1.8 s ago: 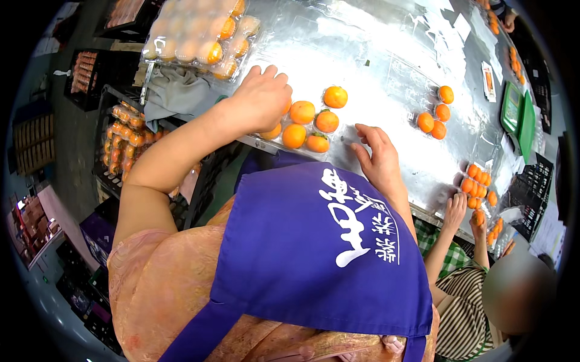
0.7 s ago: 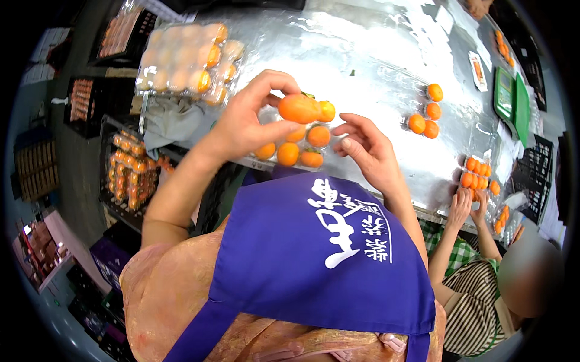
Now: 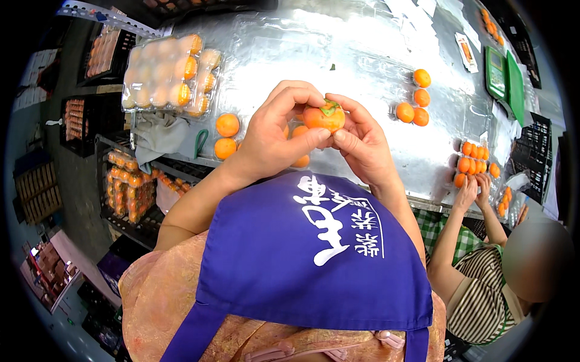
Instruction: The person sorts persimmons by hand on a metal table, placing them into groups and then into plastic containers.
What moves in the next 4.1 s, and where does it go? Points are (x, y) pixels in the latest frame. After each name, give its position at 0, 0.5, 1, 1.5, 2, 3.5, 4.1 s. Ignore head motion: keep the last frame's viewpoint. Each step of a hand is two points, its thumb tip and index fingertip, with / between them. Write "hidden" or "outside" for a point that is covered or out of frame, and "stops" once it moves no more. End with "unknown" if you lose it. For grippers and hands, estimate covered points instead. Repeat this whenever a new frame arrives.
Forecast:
orange persimmon: (324, 118) (320, 128) (310, 71) hidden hidden hidden hidden
orange persimmon: (300, 132) (300, 132) (300, 132) (300, 132) hidden (281, 132) (312, 129)
left hand: (321, 132)/(323, 105) (313, 112)/(312, 114) (311, 82)/(314, 54) (269, 83)/(273, 70) (281, 145)/(286, 129) (276, 133)/(276, 129) (298, 124)/(300, 122)
right hand: (337, 130)/(327, 95) (331, 140)/(318, 107) (338, 120)/(325, 94) (352, 136)/(348, 123) (323, 147)/(320, 131) (325, 145)/(324, 132) (321, 145)/(314, 108)

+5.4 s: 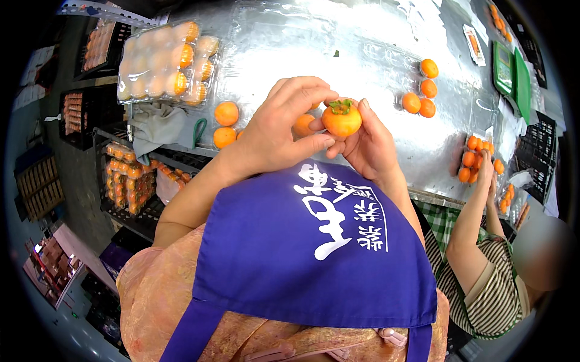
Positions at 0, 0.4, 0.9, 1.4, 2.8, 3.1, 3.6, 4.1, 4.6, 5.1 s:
orange persimmon: (342, 119) (331, 113) (324, 106) (339, 109) (414, 61) stops
orange persimmon: (304, 125) (304, 125) (304, 125) (304, 125) (304, 125) (304, 125) (304, 125) (302, 127) (310, 121) (319, 123)
left hand: (326, 134)/(334, 97) (327, 128)/(332, 97) (305, 75)/(331, 111) (315, 89)/(325, 134) (316, 109)/(323, 103) (295, 87)/(300, 81) (282, 135)/(281, 122) (282, 147)/(284, 128) (292, 119)/(293, 107) (324, 145)/(323, 98)
right hand: (364, 99)/(324, 105) (353, 103)/(319, 124) (328, 131)/(337, 85) (348, 117)/(333, 100) (413, 72)/(416, 54) (413, 72)/(417, 55) (371, 98)/(371, 77) (310, 134)/(305, 120) (315, 134)/(319, 112) (324, 142)/(329, 100)

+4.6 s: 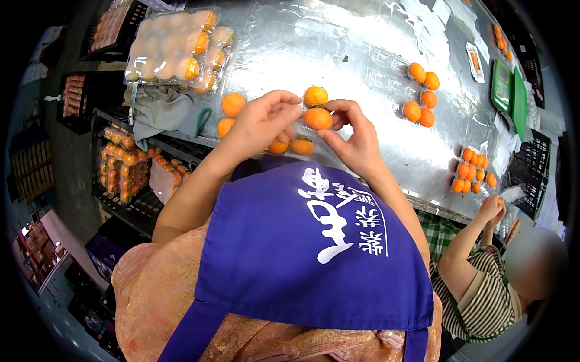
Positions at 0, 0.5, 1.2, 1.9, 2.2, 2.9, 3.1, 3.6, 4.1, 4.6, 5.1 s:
orange persimmon: (317, 119) (329, 118) (332, 110) (332, 106) (333, 102) (334, 108) (336, 107) (333, 115) (333, 115) (331, 106) (329, 102)
left hand: (300, 115)/(301, 105) (332, 141)/(335, 95) (326, 119)/(332, 92) (330, 120)/(336, 84) (328, 121)/(335, 88) (330, 115)/(335, 90) (331, 116)/(335, 92) (328, 131)/(333, 104) (327, 122)/(334, 102) (325, 117)/(329, 80) (323, 116)/(332, 85)
right hand: (320, 132)/(326, 111) (333, 138)/(340, 99) (336, 130)/(346, 97) (335, 128)/(344, 99) (342, 127)/(350, 98) (335, 130)/(347, 93) (337, 128)/(349, 92) (343, 114)/(340, 103) (358, 102)/(344, 103) (336, 122)/(337, 93) (339, 118)/(336, 97)

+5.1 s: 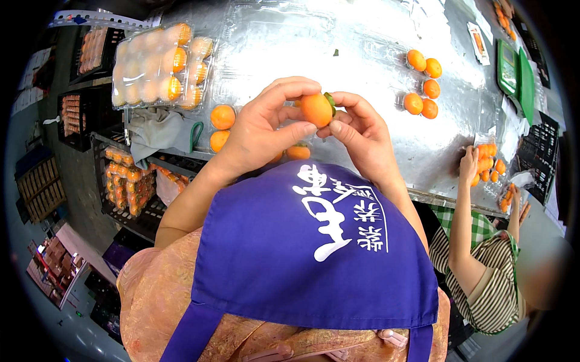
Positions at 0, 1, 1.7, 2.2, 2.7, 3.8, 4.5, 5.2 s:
orange persimmon: (317, 110) (304, 105) (325, 103) (323, 106) (327, 105) (322, 112) (332, 78) (342, 82)
left hand: (311, 127)/(318, 92) (301, 104)/(307, 87) (301, 98)/(308, 101) (304, 101)/(310, 95) (316, 121)/(311, 100) (316, 98)/(310, 104) (335, 95)/(336, 60) (346, 106)/(350, 64)
right hand: (331, 125)/(326, 101) (323, 128)/(330, 101) (341, 104)/(328, 85) (335, 112)/(333, 84) (325, 125)/(333, 88) (322, 132)/(323, 94) (337, 111)/(348, 74) (345, 130)/(359, 101)

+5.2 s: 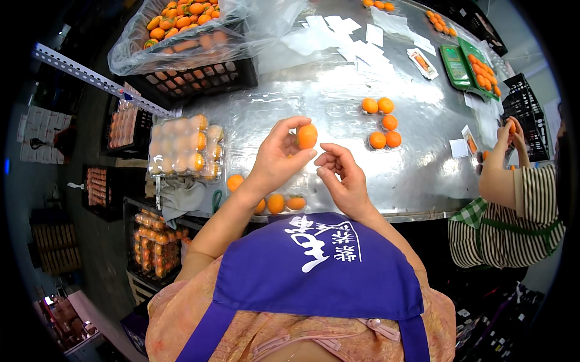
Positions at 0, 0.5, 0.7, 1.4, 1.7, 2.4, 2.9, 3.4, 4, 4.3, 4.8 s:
orange persimmon: (306, 137) (369, 138) (404, 138) (438, 122) (438, 115) (439, 115) (439, 114) (440, 114) (445, 118) (450, 120) (468, 110)
left hand: (313, 151)/(309, 123) (369, 154)/(372, 126) (404, 153)/(408, 126) (439, 135)/(442, 116) (439, 126)/(441, 110) (439, 125)/(442, 109) (438, 124)/(441, 108) (440, 126)/(437, 107) (449, 129)/(445, 110) (449, 130)/(448, 109) (415, 133)/(415, 118)
right hand: (320, 170)/(323, 147) (379, 167)/(381, 143) (409, 163)/(414, 142) (438, 142)/(445, 125) (436, 135)/(445, 118) (436, 135)/(445, 118) (438, 132)/(445, 118) (435, 137)/(443, 123) (431, 156)/(439, 140) (431, 160)/(438, 147) (427, 167)/(433, 153)

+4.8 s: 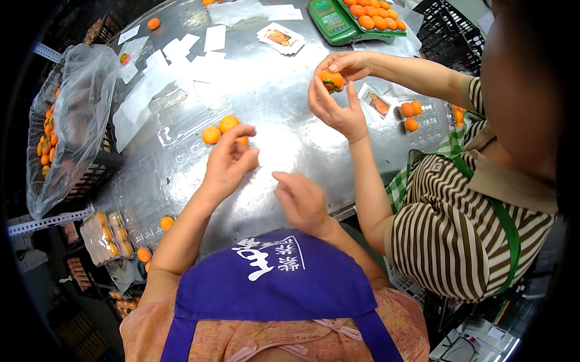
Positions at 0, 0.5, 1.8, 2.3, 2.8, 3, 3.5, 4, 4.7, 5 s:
orange persimmon: (332, 81) (332, 81) (281, 106) (153, 224) (161, 224) (163, 226) (161, 227) (148, 237) hidden hidden
orange persimmon: hidden hidden hidden (188, 255) (188, 255) (188, 255) (187, 255) (183, 248) (163, 234) (164, 231)
left hand: (257, 152)/(254, 132) (221, 197)/(221, 185) (301, 112)/(289, 94) (157, 230)/(152, 210) (164, 228)/(161, 217) (165, 229)/(163, 219) (163, 231)/(161, 223) (162, 252)/(157, 237) (157, 239)/(160, 225) (154, 230)/(157, 221)
right hand: (280, 190)/(276, 174) (269, 218)/(264, 206) (292, 228)/(287, 222) (236, 248)/(228, 243) (213, 255)/(205, 250) (210, 255)/(202, 250) (199, 257)/(186, 248) (183, 253)/(181, 240) (172, 242)/(160, 219) (170, 243)/(159, 218)

